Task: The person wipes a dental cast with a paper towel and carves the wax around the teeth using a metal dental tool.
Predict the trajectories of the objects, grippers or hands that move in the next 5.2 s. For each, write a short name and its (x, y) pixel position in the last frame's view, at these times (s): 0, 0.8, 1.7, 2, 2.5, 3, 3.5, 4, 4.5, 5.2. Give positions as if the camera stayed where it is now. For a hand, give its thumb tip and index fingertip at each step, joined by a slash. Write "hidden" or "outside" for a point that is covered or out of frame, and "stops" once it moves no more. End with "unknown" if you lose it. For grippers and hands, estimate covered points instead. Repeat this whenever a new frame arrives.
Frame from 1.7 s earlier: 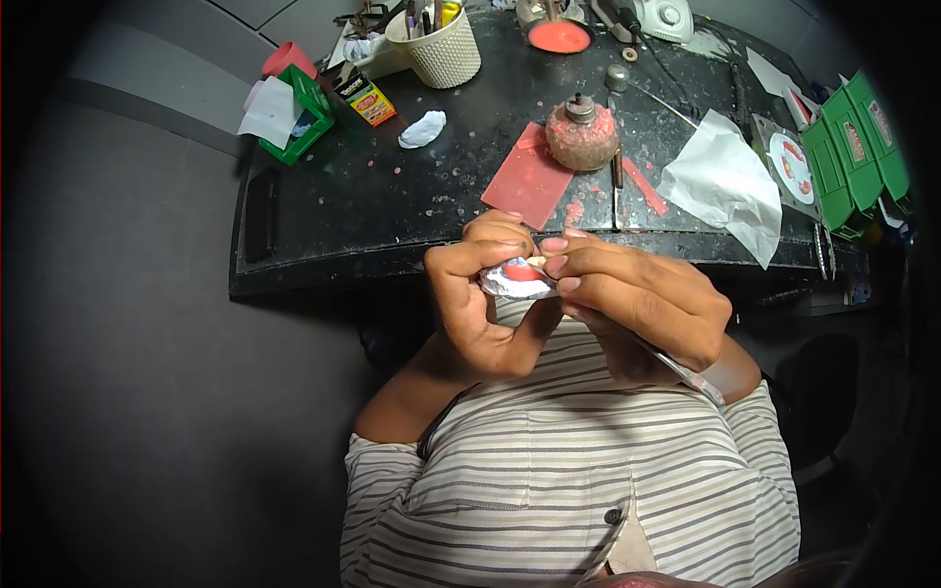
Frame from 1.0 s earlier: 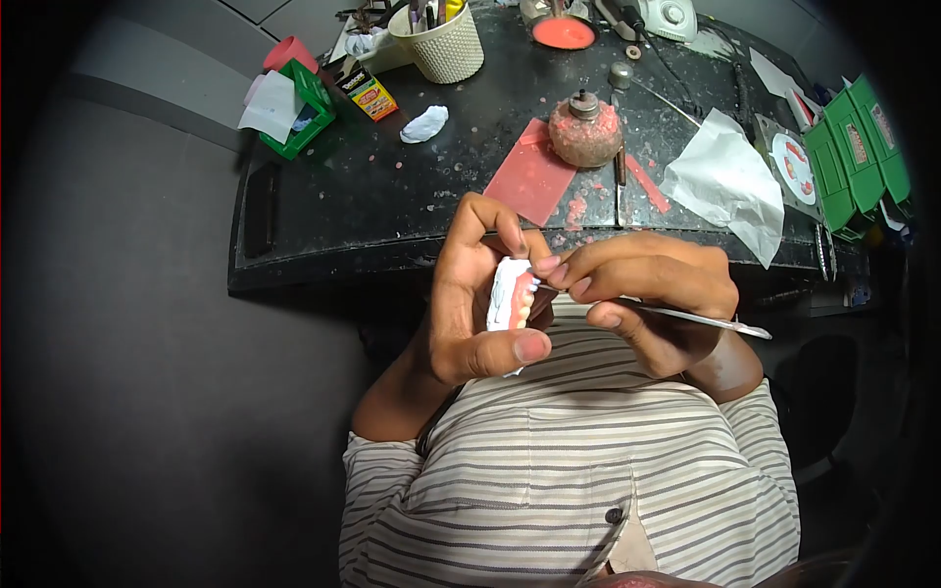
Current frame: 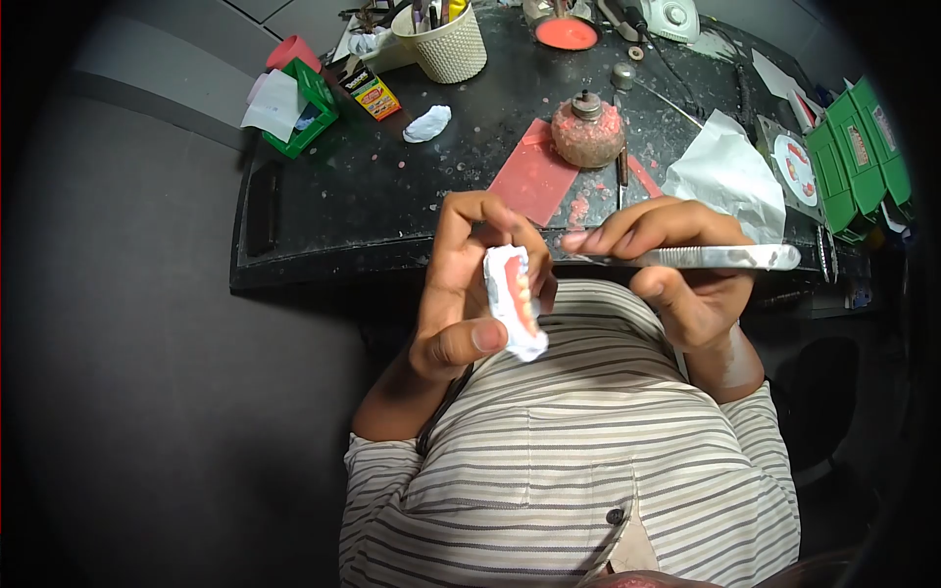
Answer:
white dental cast with pink wax and teeth: (515, 301) hidden (530, 263) (528, 265) (522, 267) (522, 267) (522, 269) (508, 284) stops
metal dental carving tool: (681, 257) (626, 356) (697, 307) (645, 331) (619, 358) (622, 355) (638, 355) (653, 302) (649, 296) (650, 293)
right hand: (618, 264)/(615, 253) (559, 327)/(556, 289) (654, 303)/(631, 261) (581, 322)/(592, 279) (546, 320)/(558, 288) (549, 314)/(559, 287) (561, 311)/(568, 291) (575, 298)/(571, 283) stops

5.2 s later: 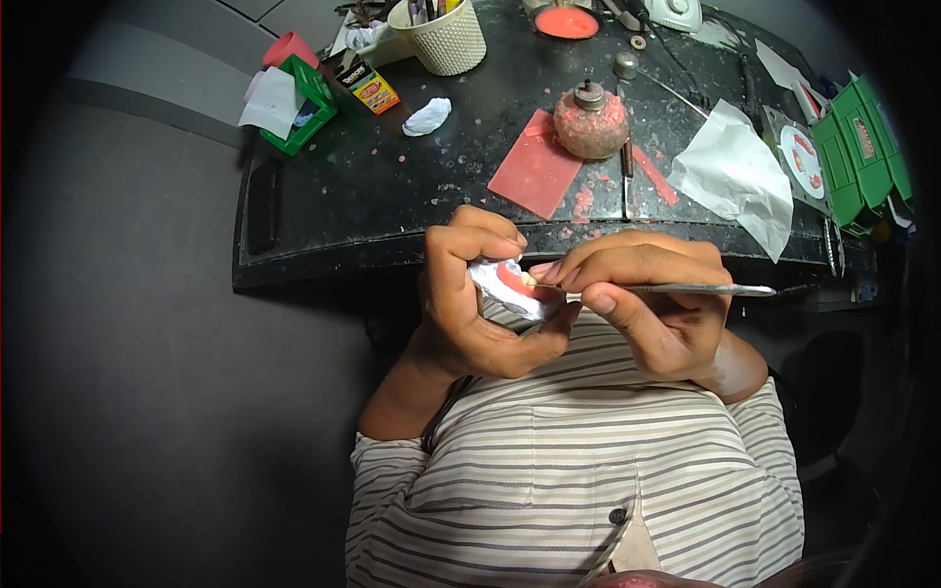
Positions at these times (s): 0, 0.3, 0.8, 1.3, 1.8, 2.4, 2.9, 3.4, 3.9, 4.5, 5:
white dental cast with pink wax and teeth: (513, 287) (509, 293) (490, 296) (469, 292) (473, 285) (523, 270) (518, 287) (518, 292) (525, 289) (449, 233) (477, 217)
metal dental carving tool: (657, 290) (673, 262) (719, 257) (696, 270) (692, 267) (633, 340) (626, 370) (671, 327) (676, 324) (680, 249) (667, 267)
left hand: (557, 302)/(506, 249) (551, 345)/(504, 238) (475, 342)/(515, 239) (420, 326)/(516, 251) (431, 323)/(519, 247) (578, 294)/(498, 252) (563, 329)/(489, 275) (566, 311)/(486, 282) (560, 295)/(506, 295) (385, 220)/(470, 181) (424, 193)/(478, 140)
right hand: (579, 292)/(572, 279) (602, 285)/(591, 255) (687, 301)/(643, 260) (661, 321)/(637, 234) (644, 296)/(640, 237) (591, 316)/(596, 281) (578, 340)/(574, 316) (621, 320)/(636, 287) (615, 303)/(620, 278) (633, 233)/(617, 223) (613, 239)/(602, 220)

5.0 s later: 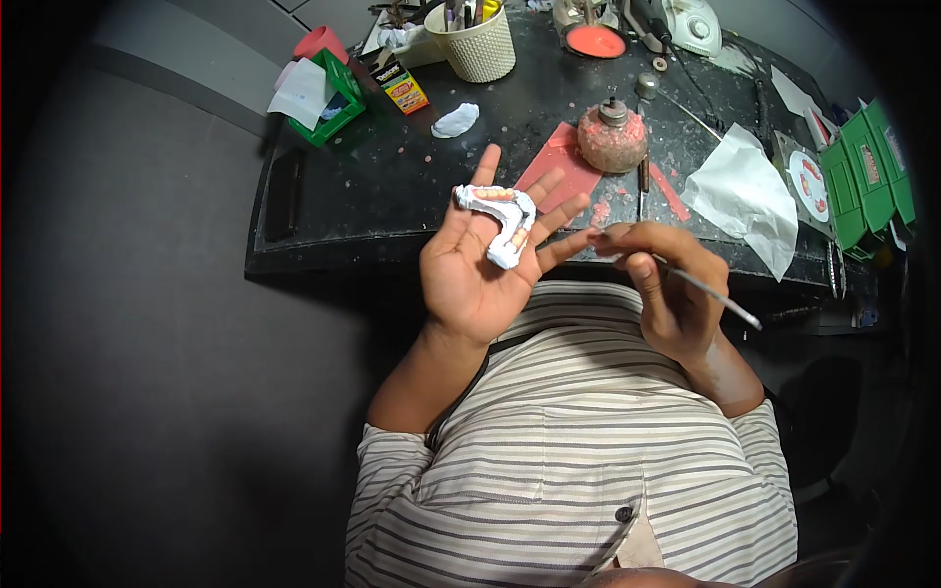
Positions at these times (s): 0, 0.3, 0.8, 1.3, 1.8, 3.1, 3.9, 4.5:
white dental cast with pink wax and teeth: (503, 218) (514, 219) (519, 253) (529, 235) (518, 225) (551, 235) (548, 219) (537, 215)
metal dental carving tool: (679, 273) (605, 298) (614, 315) (614, 304) (671, 285) (634, 266) (649, 313) (642, 326)
left hand: (455, 190)/(508, 145) (452, 186)/(532, 165) (527, 349)/(546, 173) (450, 222)/(549, 208) (591, 295)/(504, 161) (542, 262)/(551, 180) (549, 283)/(533, 170) (578, 291)/(508, 165)
right hand: (631, 244)/(622, 227) (576, 294)/(551, 250) (579, 324)/(559, 284) (577, 297)/(558, 251) (624, 254)/(615, 220) (595, 261)/(587, 204) (585, 287)/(592, 254) (573, 293)/(579, 262)

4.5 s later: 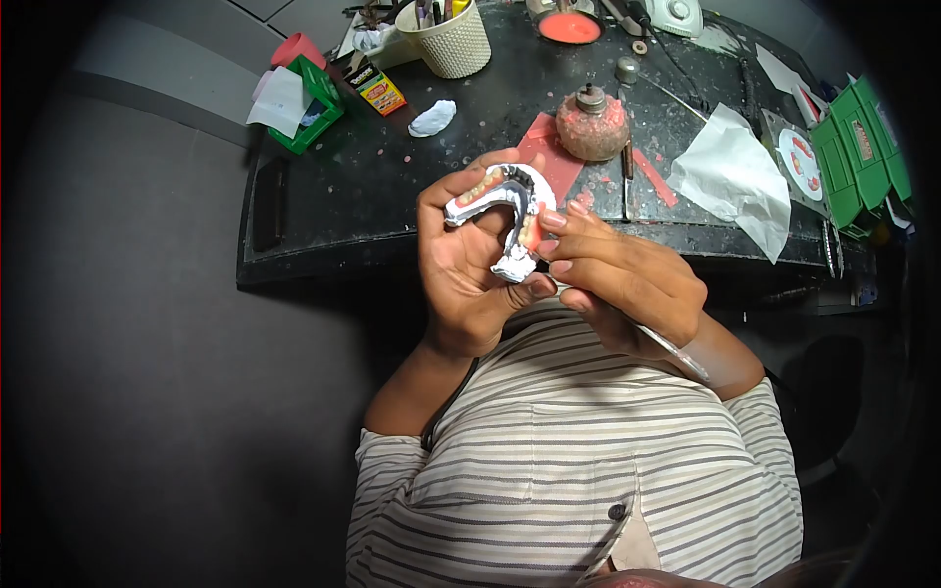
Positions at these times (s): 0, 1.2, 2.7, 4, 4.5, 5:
white dental cast with pink wax and teeth: (510, 212) (521, 216) stops
metal dental carving tool: (626, 320) (631, 298) (635, 302) (620, 308) (616, 302) (633, 285)
left hand: (555, 289)/(480, 162) (520, 258)/(513, 177) (520, 248)/(525, 175) (495, 234)/(533, 187) (493, 229)/(530, 189) (523, 246)/(516, 176)
right hand: (553, 290)/(556, 258) (566, 267)/(565, 244) (572, 290)/(574, 250) (553, 278)/(564, 251) (555, 266)/(565, 239) (567, 263)/(571, 239)

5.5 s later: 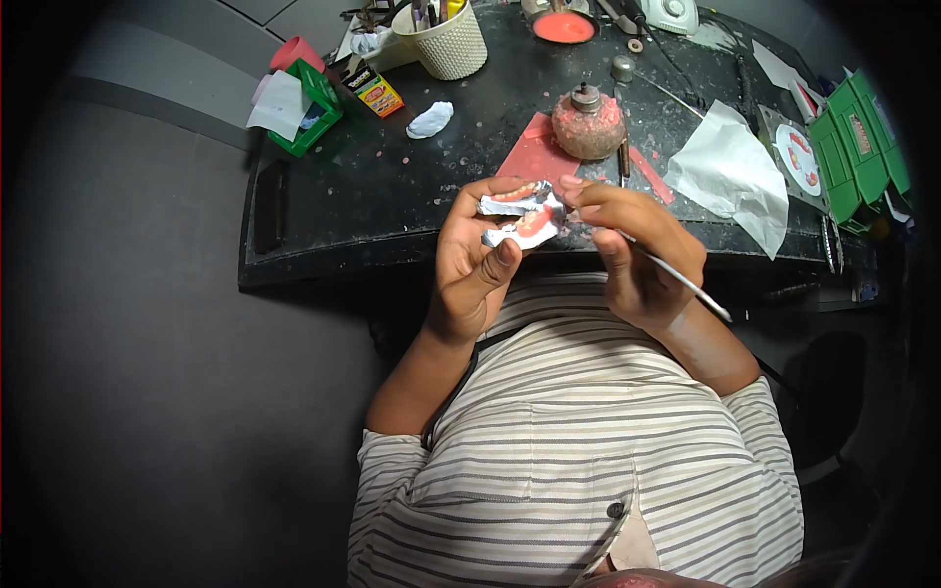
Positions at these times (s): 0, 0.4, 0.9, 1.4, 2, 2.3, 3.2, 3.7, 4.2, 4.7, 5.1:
metal dental carving tool: (650, 256) (625, 289) (621, 288) (627, 274) (622, 279) (615, 287) (650, 266) (618, 280) (617, 284) (620, 276) (636, 251)
left hand: (505, 238)/(515, 177) (492, 235)/(518, 182) (486, 232)/(522, 188) (489, 224)/(516, 180) (485, 223)/(522, 183) (475, 217)/(521, 188) (494, 227)/(513, 177) (526, 245)/(495, 174) (474, 218)/(517, 186) (475, 214)/(516, 187) (509, 229)/(501, 180)
right hand: (574, 236)/(579, 214) (558, 279)/(564, 245) (559, 263)/(559, 239) (552, 256)/(560, 231) (550, 261)/(558, 237) (552, 259)/(555, 232) (578, 242)/(584, 215) (548, 253)/(557, 231) (558, 249)/(562, 229) (551, 244)/(564, 223) (560, 228)/(567, 211)

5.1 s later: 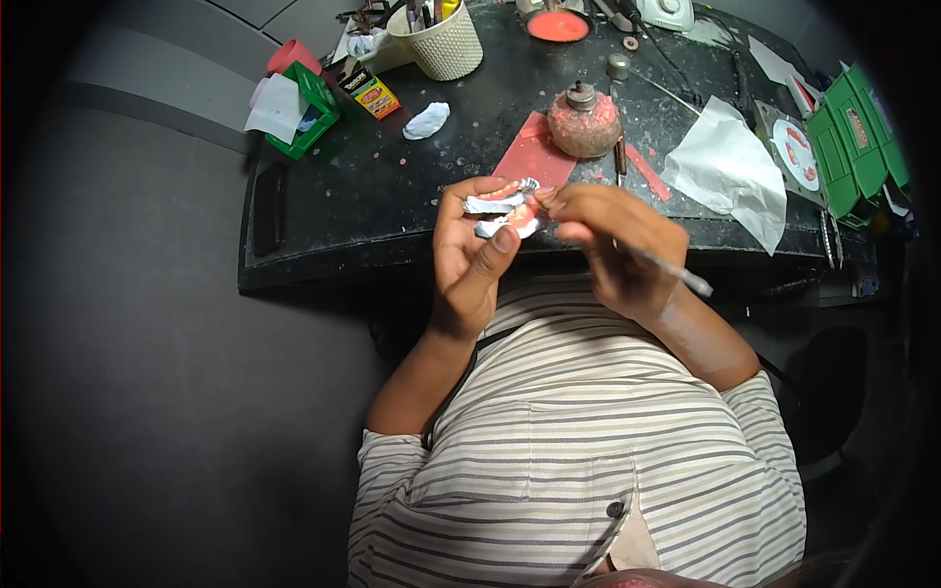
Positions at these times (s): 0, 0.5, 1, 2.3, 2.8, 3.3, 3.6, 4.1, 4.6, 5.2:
white dental cast with pink wax and teeth: (506, 209) (503, 206) (504, 209) (511, 220) (516, 220) (514, 216) (515, 196) (491, 241) stops
metal dental carving tool: (632, 248) (621, 264) (618, 266) (626, 272) (635, 248) (659, 234) (628, 253) (619, 254) (608, 255) (605, 244)
left hand: (505, 228)/(497, 180) (515, 244)/(490, 174) (514, 243)/(489, 176) (446, 208)/(522, 197) (513, 239)/(512, 189) (473, 216)/(519, 184) (526, 235)/(491, 166) (437, 196)/(493, 226) (446, 202)/(492, 233) (451, 192)/(494, 236)
right hand: (555, 226)/(562, 209) (551, 246)/(558, 221) (552, 240)/(558, 219) (554, 244)/(560, 223) (563, 220)/(567, 208) (601, 221)/(591, 191) (559, 243)/(560, 211) (557, 252)/(552, 237) (538, 268)/(532, 251) (540, 257)/(534, 247)

